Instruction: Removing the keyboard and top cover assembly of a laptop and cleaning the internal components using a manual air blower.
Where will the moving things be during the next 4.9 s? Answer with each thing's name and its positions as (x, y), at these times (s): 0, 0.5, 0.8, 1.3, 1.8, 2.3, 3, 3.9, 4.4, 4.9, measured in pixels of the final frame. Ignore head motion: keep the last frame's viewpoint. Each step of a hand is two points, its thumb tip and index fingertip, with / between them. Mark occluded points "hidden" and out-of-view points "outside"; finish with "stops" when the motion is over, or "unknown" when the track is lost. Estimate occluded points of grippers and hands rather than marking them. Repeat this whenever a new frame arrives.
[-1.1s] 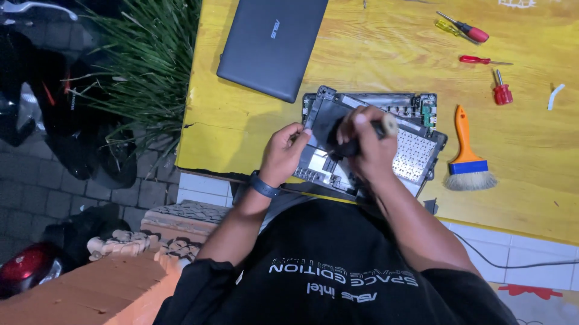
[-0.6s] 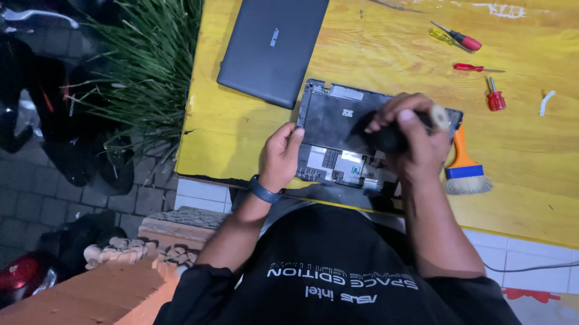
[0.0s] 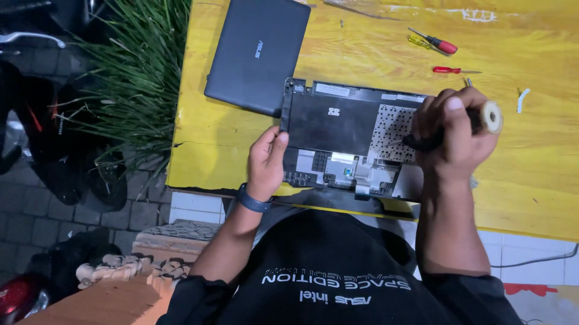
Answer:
black laptop keyboard top cover: (357, 140) (353, 108) (369, 161) (333, 173) (317, 168) (317, 170) (319, 162) (321, 153) stops
black rubber air blower: (448, 131) (520, 139) (518, 145) (443, 140) (388, 144) (363, 153) (306, 146) (300, 158) (325, 157) (317, 174)
left hand: (285, 135)/(293, 139) (288, 154)/(290, 144) (332, 197)/(335, 194) (281, 205)/(268, 176) (262, 194)/(249, 166) (278, 197)/(246, 169) (280, 191)/(250, 158) (259, 166)/(250, 137) (261, 164)/(250, 133) (260, 163)/(252, 132)
right hand: (449, 99)/(451, 122) (573, 121)/(554, 117) (569, 125)/(546, 127) (469, 117)/(455, 122) (383, 121)/(382, 135) (355, 137)/(355, 145) (292, 130)/(291, 142) (282, 138)/(286, 154) (320, 133)/(321, 149) (308, 167)/(306, 178)

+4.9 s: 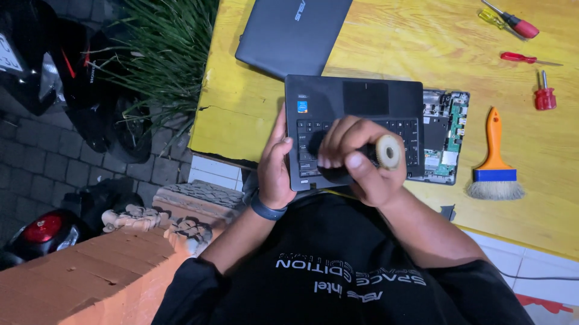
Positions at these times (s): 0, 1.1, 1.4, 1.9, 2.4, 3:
black rubber air blower: (353, 162) (406, 149) (385, 151) (408, 136) (393, 146) (538, 145)
left hand: (287, 139)/(282, 104) (289, 137)/(283, 99) (286, 137)/(280, 99) (287, 136)/(282, 100) (290, 136)/(284, 99) (298, 152)/(303, 126)
right hand: (344, 153)/(339, 165) (410, 124)/(404, 140) (380, 126)/(375, 146) (414, 108)/(399, 125) (394, 123)/(382, 141) (525, 139)/(551, 132)

